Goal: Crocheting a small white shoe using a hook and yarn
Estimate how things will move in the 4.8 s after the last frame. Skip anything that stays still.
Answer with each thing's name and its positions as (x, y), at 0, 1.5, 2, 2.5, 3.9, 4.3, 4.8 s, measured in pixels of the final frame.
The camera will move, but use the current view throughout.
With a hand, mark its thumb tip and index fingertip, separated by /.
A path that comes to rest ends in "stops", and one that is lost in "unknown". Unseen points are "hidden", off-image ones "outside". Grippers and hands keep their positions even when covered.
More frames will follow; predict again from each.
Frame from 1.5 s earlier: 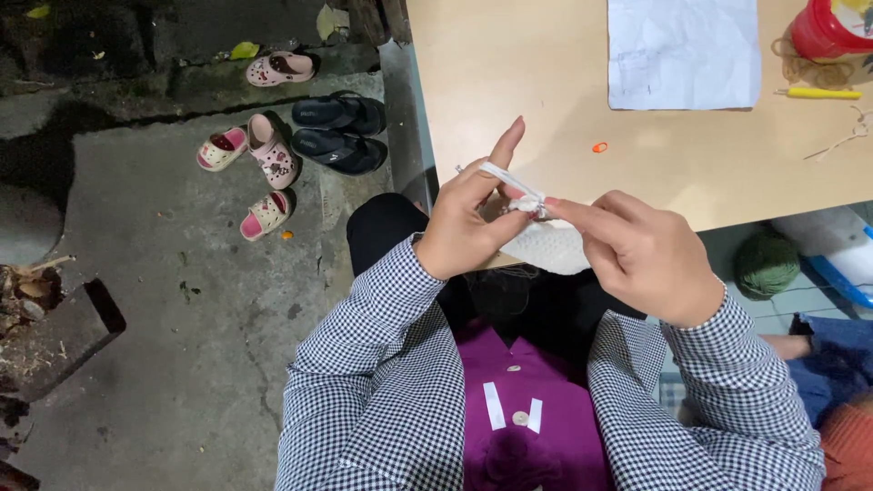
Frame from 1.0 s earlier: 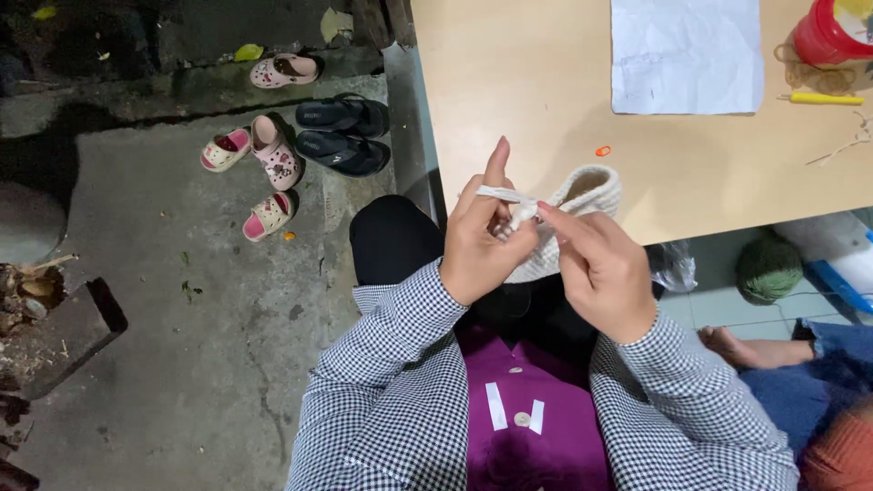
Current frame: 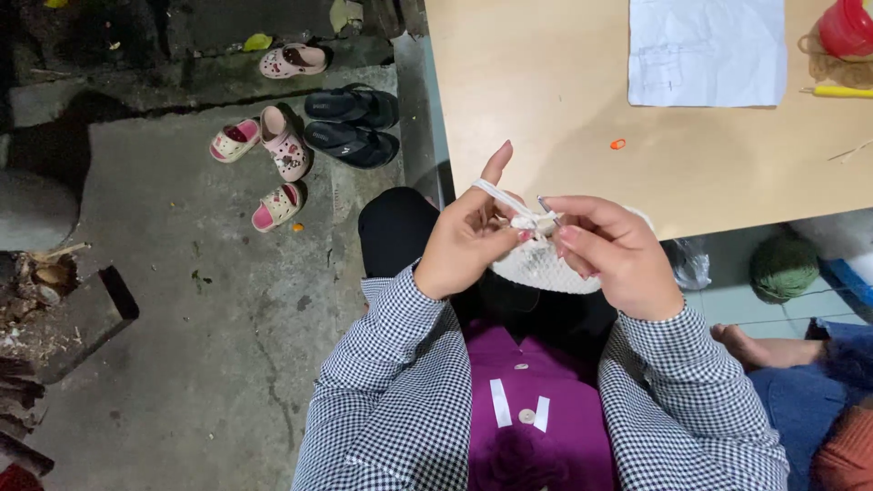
white crocheted shoe: (548, 262) (544, 261) (548, 266) (571, 194) (570, 219) (563, 222) (562, 237)
pink-handled crochet hook: (557, 222) (535, 215) (539, 210) hidden hidden hidden hidden
white yarn strand: (499, 195) (491, 188) (496, 187) (490, 215) (476, 249) (486, 277) (505, 301)
left hand: (528, 235)/(513, 158) (520, 219)/(488, 142) (522, 218)/(493, 145) (516, 214)/(481, 164) (502, 247)/(450, 200) (503, 258)/(459, 248) (504, 347)/(507, 268)
right hand: (567, 235)/(548, 200) (575, 221)/(545, 212) (586, 223)/(553, 215) (572, 234)/(540, 221) (542, 260)/(517, 241) (529, 271)/(518, 256) (539, 282)/(527, 273)

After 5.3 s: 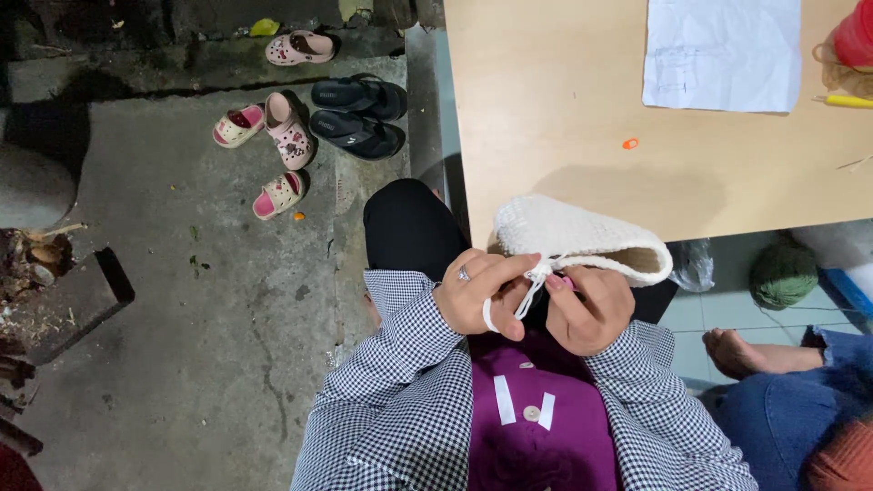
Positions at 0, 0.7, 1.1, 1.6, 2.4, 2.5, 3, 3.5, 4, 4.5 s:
white crocheted shoe: (580, 237) (581, 233) (587, 227) (593, 230) (592, 232) (592, 231) (590, 239) (558, 297) (557, 319) (554, 318)
pink-handled crochet hook: hidden hidden hidden (541, 267) (550, 262) (550, 261) (566, 254) (594, 243) (590, 258) (595, 261)
white yarn strand: (524, 300) (505, 287) (489, 236) (494, 235) (493, 237) (494, 236) (501, 230) (515, 204) (538, 216) (546, 216)
left hand: (526, 334)/(534, 263) (543, 275)/(545, 241) (522, 258)/(460, 180) (528, 264)/(459, 179) (518, 264)/(468, 177) (519, 264)/(471, 176) (523, 258)/(494, 168) (534, 237)/(537, 130) (541, 250)/(544, 246) (547, 254)/(550, 251)
right hand: (567, 282)/(546, 281) (553, 278)/(550, 268) (545, 266)/(548, 256) (547, 275)/(547, 265) (557, 271)/(558, 262) (559, 269)/(560, 260) (579, 254)/(576, 257) (608, 243)/(607, 256) (607, 265)/(602, 261) (616, 266)/(623, 279)

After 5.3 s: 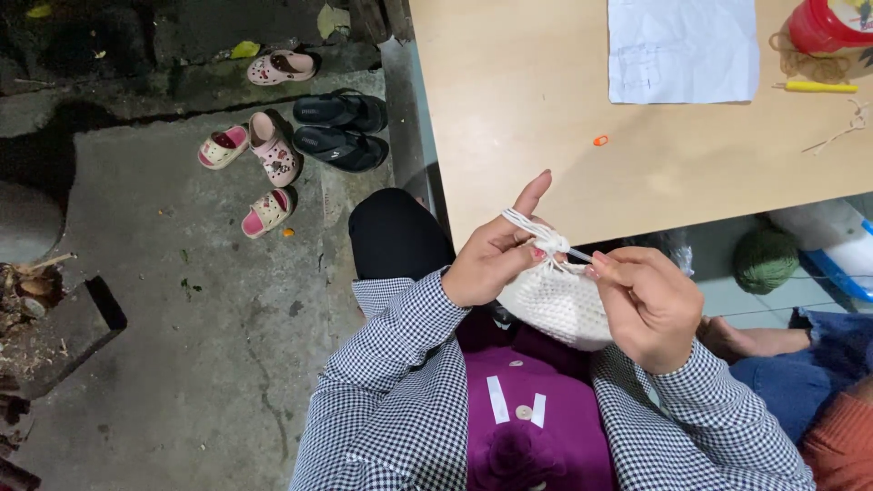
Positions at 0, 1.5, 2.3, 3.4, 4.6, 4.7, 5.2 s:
white crocheted shoe: (559, 303) (555, 316) (560, 314) (553, 308) (557, 322) stops
pink-handled crochet hook: (584, 256) (585, 253) (588, 260) (597, 265) (616, 279) (616, 279) (609, 283)
white yarn strand: (524, 222) (541, 217) (539, 226) (528, 216) (532, 232) stops
left hand: (543, 253)/(546, 181) (549, 249)/(561, 181) (554, 262)/(568, 190) (537, 253)/(564, 206) (542, 268)/(564, 242) (539, 268)/(562, 241) (545, 273)/(568, 245)
right hand: (597, 262)/(592, 266) (590, 267)/(581, 245) (620, 275)/(597, 259) (596, 268)/(581, 233) (599, 279)/(588, 241) (601, 279)/(591, 241) (598, 281)/(587, 249)

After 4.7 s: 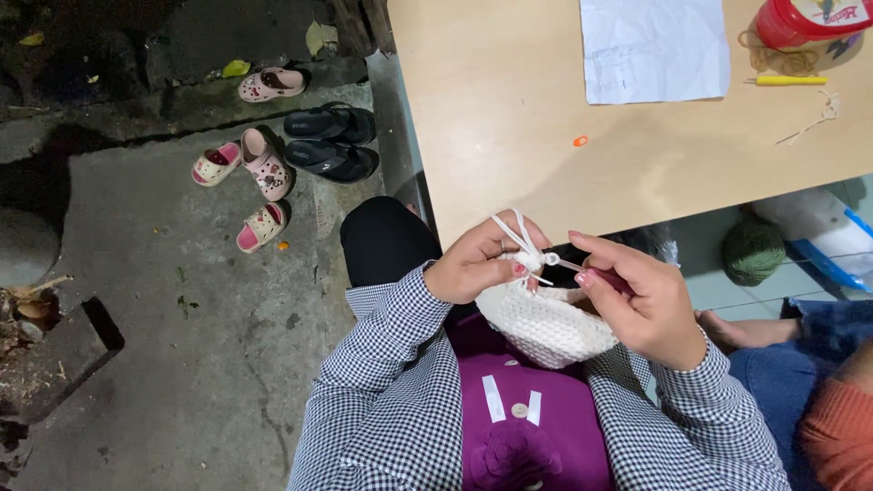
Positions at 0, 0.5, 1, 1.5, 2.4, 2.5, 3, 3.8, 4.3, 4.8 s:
white crocheted shoe: (543, 322) (541, 324) (552, 263) (550, 240) (538, 250) (539, 253) (569, 249) (534, 261) (524, 213) (532, 230)
pink-handled crochet hook: (597, 274) (592, 278) (583, 224) (586, 181) (573, 182) (575, 182) (586, 191) (595, 188) (578, 127) (575, 162)
white yarn strand: (516, 232) (519, 235) (525, 160) (521, 144) (552, 164) (552, 165) (552, 172) (563, 163) (549, 108) (548, 171)
left hand: (524, 267)/(545, 239) (529, 271)/(550, 242) (543, 190)/(550, 139) (505, 146)/(520, 141) (537, 167)/(567, 135) (532, 173)/(572, 156) (583, 224)/(585, 167) (574, 183)/(590, 151) (559, 124)/(568, 112) (542, 191)/(544, 193)
right hand: (584, 274)/(571, 238) (582, 277)/(569, 246) (545, 239)/(564, 190) (556, 191)/(566, 139) (574, 195)/(576, 150) (577, 197)/(580, 163) (593, 215)/(592, 194) (582, 203)/(598, 168) (568, 128)/(577, 124) (573, 151)/(583, 156)

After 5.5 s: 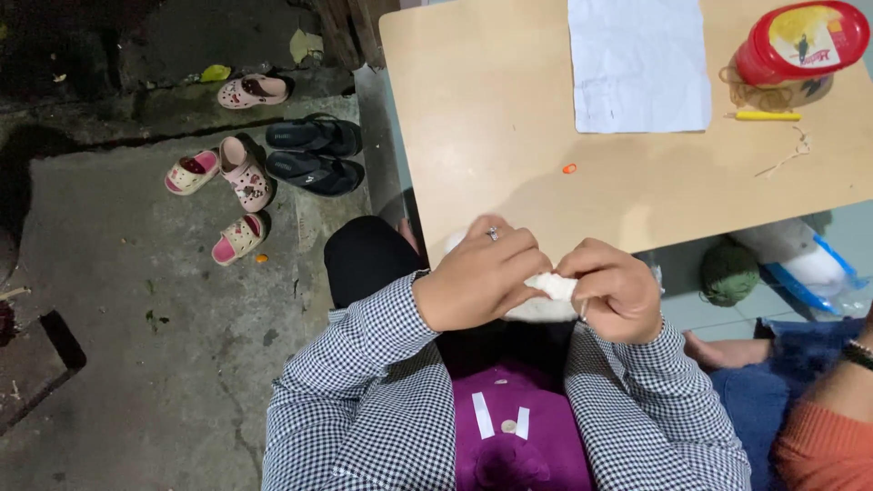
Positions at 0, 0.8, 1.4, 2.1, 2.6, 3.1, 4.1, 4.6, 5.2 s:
white crocheted shoe: (535, 289) (521, 240) (501, 214) (503, 218) (512, 222) (533, 235) (472, 288) (467, 297) (488, 325)
pink-handled crochet hook: (584, 308) (580, 255) (542, 187) (551, 201) (551, 183) (575, 213) hidden hidden hidden
white yarn strand: hidden hidden (519, 242) (519, 242) (519, 242) (536, 261) (560, 199) (572, 170) (593, 194)
left hand: (550, 291)/(541, 272) (538, 262)/(529, 267) (500, 178)/(507, 154) (503, 178)/(513, 167) (505, 189)/(515, 167) (533, 204)/(545, 177) (467, 200)/(475, 214) (445, 204)/(459, 201) (497, 243)/(507, 249)
right hand: (565, 293)/(573, 300) (545, 272)/(556, 256) (538, 194)/(539, 141) (526, 175)/(525, 172) (561, 194)/(546, 143) (539, 222)/(557, 202) unknown

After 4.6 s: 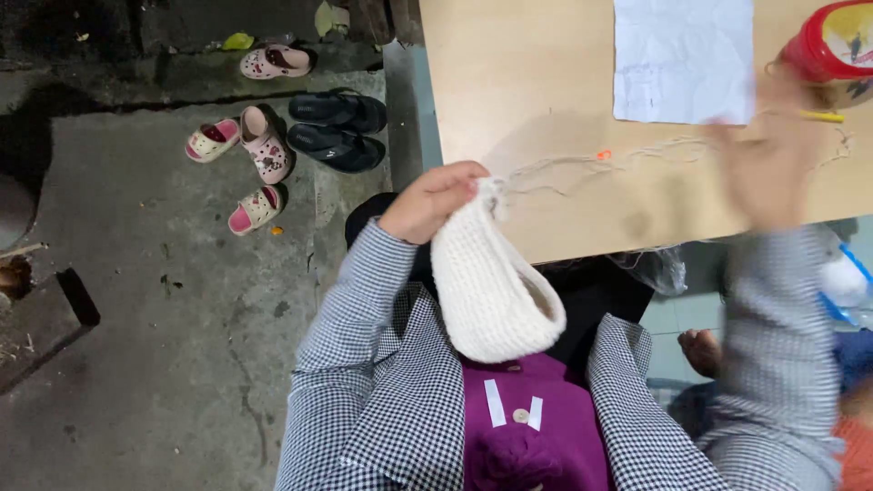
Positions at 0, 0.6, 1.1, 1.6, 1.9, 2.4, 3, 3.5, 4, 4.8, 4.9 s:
white crocheted shoe: (494, 280) (513, 308) (517, 312) (517, 289) (525, 280) (524, 306) (541, 279) (540, 279) (543, 279) (556, 270) (553, 266)
pink-handled crochet hook: hidden hidden (803, 219) (709, 241) (626, 260) (636, 273) (649, 289) (668, 264) (704, 267) (772, 272) hidden
white yarn strand: (614, 158) (630, 185) (672, 191) (665, 179) (670, 167) (658, 170) (668, 169) (669, 168) (674, 168) (678, 203) (673, 199)
left hand: (479, 185)/(493, 183) (529, 228)/(538, 234) (532, 237)/(545, 243) (530, 225)/(536, 230) (540, 232)/(543, 229) (551, 246)/(559, 244) (568, 242)/(565, 234) (554, 242)/(556, 237) (562, 253)/(554, 240) (555, 258)/(556, 242) (551, 243)/(551, 232)
right hand: (646, 182)/(660, 106) (646, 197)/(640, 205) (849, 158)/(824, 158) (755, 143)/(745, 151) (582, 254)/(581, 192) (592, 241)/(595, 244) (647, 225)/(640, 243) (640, 229)/(632, 222) (579, 262)/(585, 225) (738, 238)/(788, 208) (677, 258)/(681, 248)

